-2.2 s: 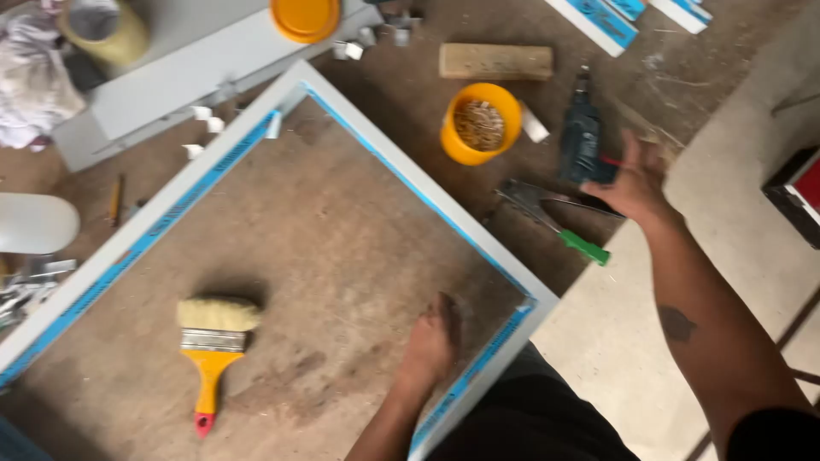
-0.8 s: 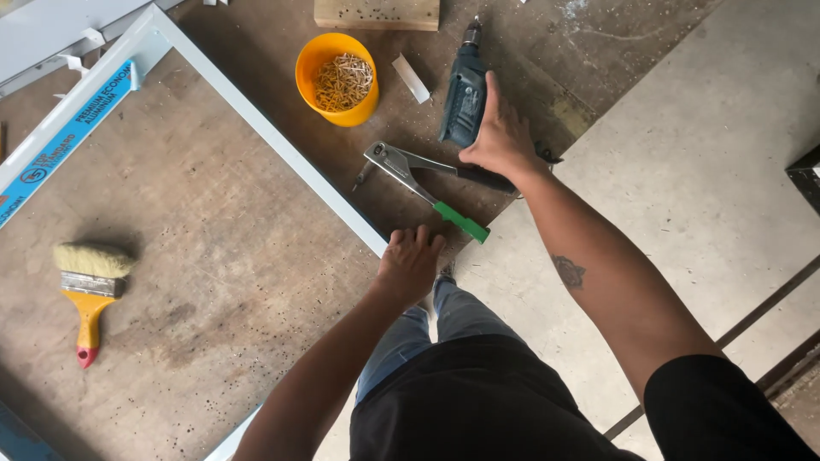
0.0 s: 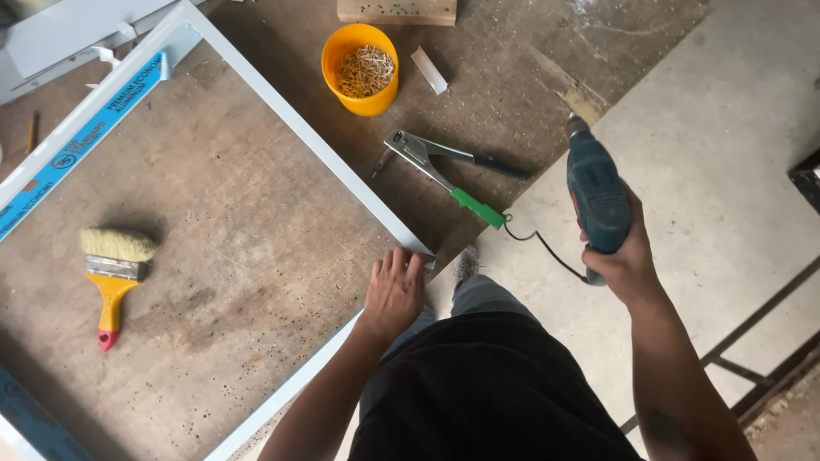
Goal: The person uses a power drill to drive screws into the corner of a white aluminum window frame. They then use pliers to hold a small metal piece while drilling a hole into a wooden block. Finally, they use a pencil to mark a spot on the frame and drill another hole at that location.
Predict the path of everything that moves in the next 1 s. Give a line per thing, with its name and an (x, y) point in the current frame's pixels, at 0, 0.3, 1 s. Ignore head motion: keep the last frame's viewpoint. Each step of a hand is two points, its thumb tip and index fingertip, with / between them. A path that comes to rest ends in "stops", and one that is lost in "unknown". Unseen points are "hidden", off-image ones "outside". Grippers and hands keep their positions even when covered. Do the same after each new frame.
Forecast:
dark teal power drill: (597, 192) (592, 182) (566, 214)
left hand: (420, 275)/(420, 265) (423, 277)/(410, 265) (414, 263)/(409, 248)
right hand: (586, 254)/(611, 181) (596, 243)/(605, 169) (579, 274)/(574, 197)

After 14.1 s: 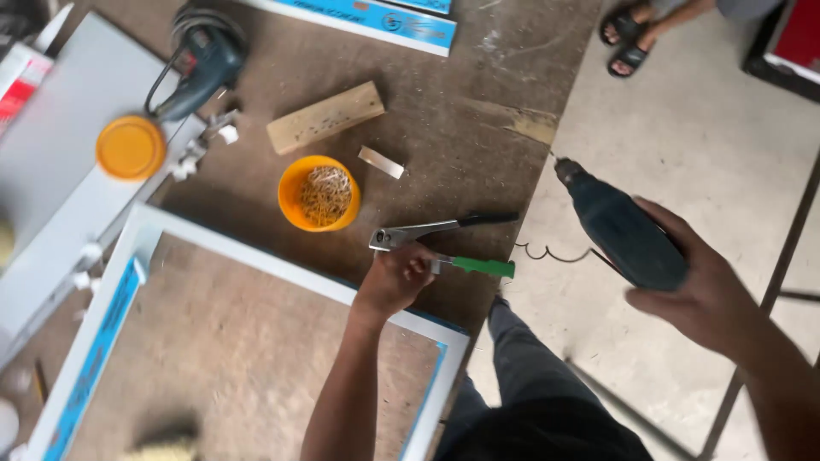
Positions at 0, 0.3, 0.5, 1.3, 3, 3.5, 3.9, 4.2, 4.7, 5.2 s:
dark teal power drill: (624, 233) (595, 186) (576, 148) (502, 119) (498, 108) stops
needle-nose pliers with teal handles: hidden hidden hidden hidden hidden outside outside outside (361, 432) (401, 386)
small metal angle bracket: (433, 266) (439, 268) (438, 247) (432, 180) hidden hidden hidden (333, 266) (301, 369) (333, 345)
left hand: (432, 271)/(435, 264) (426, 273)/(438, 266) (429, 228)/(436, 215) outside outside outside outside outside outside (448, 454)/(447, 432)
right hand: (623, 280)/(629, 193) (606, 238)/(592, 162) (585, 195)/(572, 127) (517, 157)/(492, 94) (439, 193)/(442, 191) unknown

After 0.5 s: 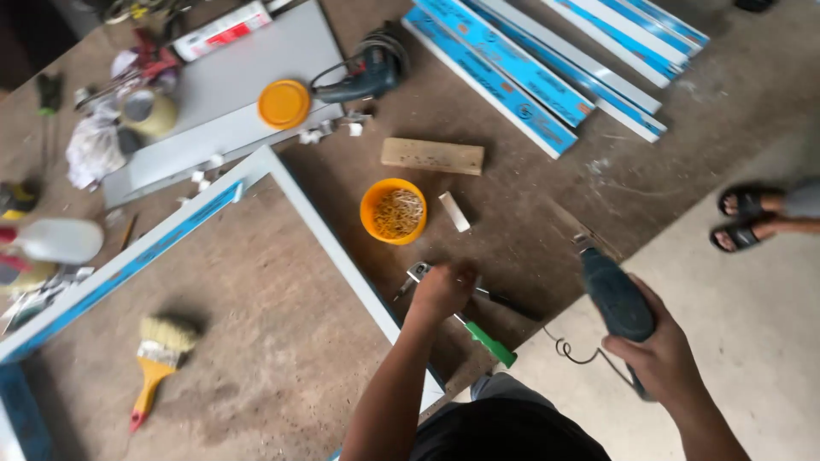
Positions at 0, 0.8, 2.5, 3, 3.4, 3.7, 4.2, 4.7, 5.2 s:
dark teal power drill: (618, 297) (573, 233) (574, 223) stops
needle-nose pliers with teal handles: hidden hidden hidden (82, 293) (19, 304) (65, 341) (319, 417) (369, 401) (433, 405)
small metal angle bracket: (461, 306) (487, 248) hidden hidden hidden (371, 275) (304, 340) (339, 337) (382, 333)
left hand: (462, 288)/(474, 280) (178, 378)/(167, 366) (64, 349)/(77, 304) (64, 307)/(56, 302) outside/(2, 310) (54, 375)/(64, 358) outside outside/(384, 460) outside/(458, 441)
right hand: (605, 339)/(625, 277) (570, 270)/(575, 209) (487, 262)/(490, 261) unknown

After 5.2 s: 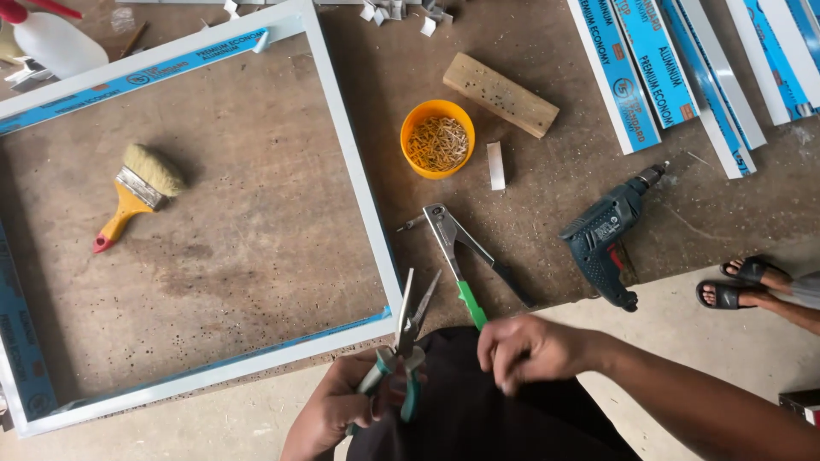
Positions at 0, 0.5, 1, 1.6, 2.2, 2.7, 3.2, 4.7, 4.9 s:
dark teal power drill: (605, 228) (605, 228) (605, 228) (605, 228) (605, 228) (605, 228) (605, 228) (585, 348) (580, 353)
needle-nose pliers with teal handles: (402, 348) (387, 370) (326, 365) (318, 343) (358, 373) (299, 385) (400, 360) (491, 338) (491, 337)
small metal angle bracket: (380, 260) (445, 281) (378, 290) (313, 268) (325, 296) (284, 304) (426, 287) (486, 284) (486, 283)
wooden block: (501, 95) (501, 95) (501, 95) (500, 88) (466, 278) (444, 277) (486, 267) stops
left hand: (365, 425)/(413, 389) (326, 434)/(383, 411) (286, 425)/(325, 406) (328, 401)/(341, 342) (361, 393)/(390, 362) (301, 408)/(341, 381) (398, 372)/(418, 368) (487, 343)/(515, 345) (486, 340)/(515, 343)
right hand: (509, 378)/(508, 379) (453, 281)/(428, 246) (385, 290)/(364, 252) (517, 126)/(526, 75) (502, 320)/(502, 277) (451, 312)/(463, 284) (524, 282)/(510, 247) (601, 402)/(574, 307) (596, 403)/(568, 314)

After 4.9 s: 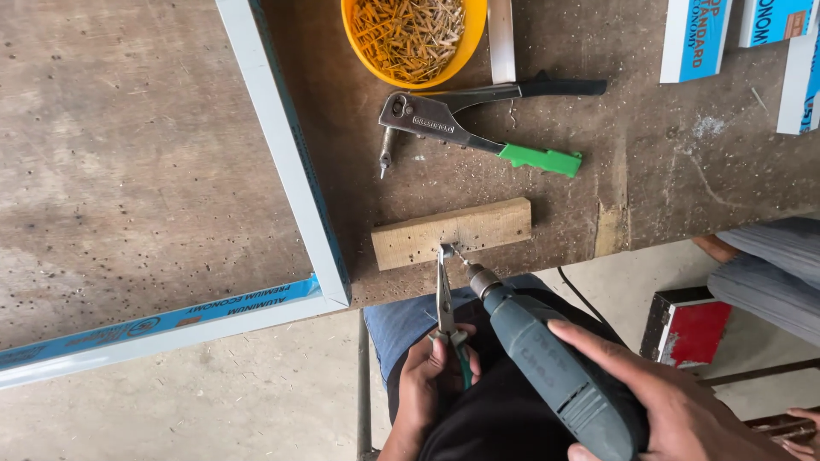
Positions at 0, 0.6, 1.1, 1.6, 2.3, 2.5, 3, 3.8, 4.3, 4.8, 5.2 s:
dark teal power drill: (559, 371) (547, 366) (541, 370) (536, 369) (468, 329) (453, 327) (441, 332) (440, 345) (418, 346) (587, 390) (595, 419)
small metal angle bracket: (447, 251) (451, 250) (451, 248) (450, 248) (452, 247) (454, 248) (454, 248) (455, 249) (454, 248) (443, 243) (437, 236)
right hand: (575, 453)/(553, 319) (570, 456)/(549, 320) (569, 453)/(548, 321) (570, 456)/(546, 320) outside/(511, 312) outside/(513, 302) (575, 451)/(510, 276) (581, 419)/(505, 274) (522, 433)/(489, 279) (648, 453)/(589, 286) (646, 436)/(587, 292)

